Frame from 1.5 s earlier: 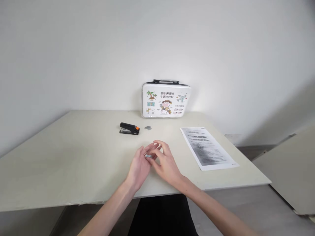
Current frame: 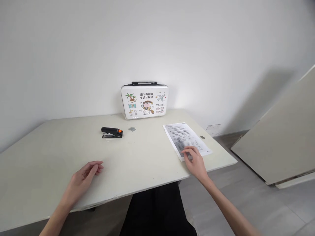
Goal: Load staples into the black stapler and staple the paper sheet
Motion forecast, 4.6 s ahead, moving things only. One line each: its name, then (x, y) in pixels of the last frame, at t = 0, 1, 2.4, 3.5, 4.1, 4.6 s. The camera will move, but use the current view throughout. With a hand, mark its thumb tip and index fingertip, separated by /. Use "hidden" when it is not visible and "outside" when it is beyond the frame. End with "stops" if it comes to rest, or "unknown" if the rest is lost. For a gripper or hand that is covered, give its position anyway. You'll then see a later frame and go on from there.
black stapler with orange button: (112, 132) (112, 132) (112, 132) (112, 132) (115, 133) (141, 143)
printed paper sheet: (186, 140) (186, 140) (182, 142) (115, 172) (119, 169) (119, 169)
left hand: (99, 166)/(102, 165) (100, 165)/(102, 165) (101, 167)/(103, 166) (109, 169)/(113, 155) (114, 134)/(111, 131) (141, 144)/(137, 139)
right hand: (185, 154)/(183, 154) (186, 152)/(185, 147) (180, 155)/(180, 150) (171, 156)/(168, 153) (171, 158)/(168, 155) (173, 154)/(170, 153)

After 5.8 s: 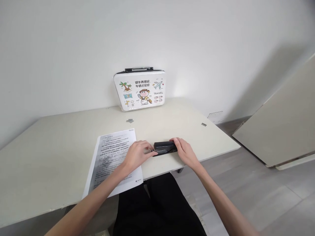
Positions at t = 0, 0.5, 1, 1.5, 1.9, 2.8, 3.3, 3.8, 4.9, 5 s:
printed paper sheet: (114, 160) (114, 160) (114, 160) (114, 160) (114, 160) (114, 160) (114, 160) (114, 160) (120, 194) (123, 195)
silver staple strip: (131, 122) (131, 122) (129, 121) (135, 123) (138, 142) (146, 152) hidden hidden hidden hidden
left hand: (159, 152)/(152, 154) (139, 144)/(138, 142) (131, 123)/(130, 121) (134, 123)/(132, 125) (138, 143)/(140, 143) (149, 152)/(149, 152) (144, 156)/(144, 155) (157, 154)/(155, 148) (132, 146)/(129, 145) (135, 149)/(132, 148)
right hand: (176, 140)/(169, 143) (176, 139)/(169, 143) (175, 138)/(168, 141) (176, 138)/(169, 142) (176, 139)/(169, 143) (175, 139)/(170, 144) (175, 139)/(171, 146) (174, 141)/(170, 147) (165, 152)/(168, 148) (165, 152)/(168, 149)

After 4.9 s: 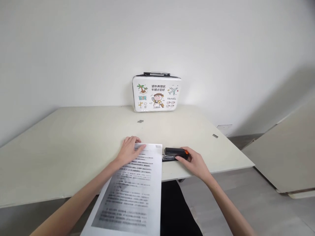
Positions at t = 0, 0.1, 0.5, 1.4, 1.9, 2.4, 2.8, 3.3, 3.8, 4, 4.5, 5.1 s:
printed paper sheet: (132, 190) (136, 192) (138, 194) (145, 186) (145, 187) stops
left hand: (144, 145)/(140, 144) (146, 149)/(143, 147) (152, 161)/(154, 154) (168, 178)/(172, 162) stops
right hand: (177, 156)/(179, 153) (177, 156)/(179, 153) (178, 154)/(178, 152) (163, 137)/(162, 145) (162, 139)/(160, 145) stops

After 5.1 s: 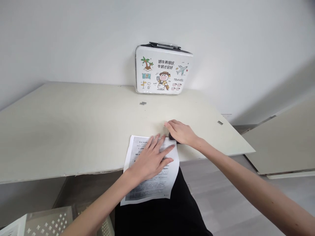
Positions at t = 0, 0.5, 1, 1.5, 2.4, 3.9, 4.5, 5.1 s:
black stapler with orange button: (176, 140) (192, 136) (180, 137) (192, 131) (198, 126) (206, 130) (159, 134) (155, 134)
printed paper sheet: (151, 170) (151, 171) (145, 168) (142, 160) (154, 148) (197, 122) stops
left hand: (173, 161)/(175, 146) (173, 160)/(176, 146) (162, 156)/(167, 142) (157, 138)/(160, 129) (135, 156)/(140, 137) (169, 133)/(170, 119) (140, 137)/(138, 127) (120, 132)/(123, 128)
right hand: (166, 123)/(165, 130) (163, 128)/(162, 126) (176, 134)/(173, 134) (191, 133)/(192, 131) (198, 128)/(197, 127) (208, 130)/(205, 129) (159, 137)/(160, 133) (168, 131)/(162, 130)

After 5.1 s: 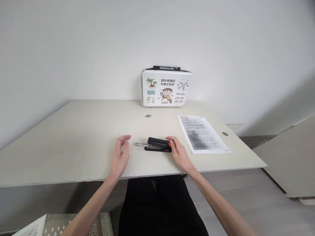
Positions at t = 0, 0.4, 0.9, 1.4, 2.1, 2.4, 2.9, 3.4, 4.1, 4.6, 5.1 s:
black stapler with orange button: (159, 144) (159, 145) (168, 140) (173, 141) (184, 141) (180, 141) (166, 133) (146, 119) (150, 114) stops
silver staple strip: hidden hidden hidden hidden hidden hidden (143, 143) (143, 144) (144, 146) (182, 131) (227, 136)
left hand: (128, 141)/(131, 138) (127, 140)/(130, 139) (132, 137)/(137, 136) (148, 138)/(152, 133) (151, 140)/(154, 134) (161, 146)/(165, 139) (142, 141)/(144, 137) stops
right hand: (171, 141)/(166, 140) (161, 150)/(162, 144) (171, 147)/(169, 141) (176, 147)/(168, 148) (195, 149)/(184, 144) (193, 149)/(182, 142) (169, 137)/(170, 132) (147, 123)/(149, 118) (147, 147)/(143, 146) (183, 133)/(182, 133) (226, 137)/(229, 137)

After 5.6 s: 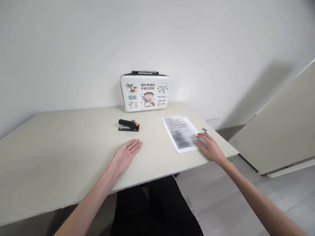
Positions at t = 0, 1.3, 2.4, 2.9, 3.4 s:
printed paper sheet: (183, 133) (183, 133) (132, 163) (126, 162) (126, 161)
left hand: (131, 144)/(135, 140) (131, 129)/(134, 127) (135, 153)/(136, 143) (125, 156)/(122, 143) (122, 154)/(120, 142)
right hand: (197, 143)/(196, 138) (195, 144)/(193, 140) (180, 160)/(174, 156) (180, 144)/(177, 146) (180, 145)/(178, 147)

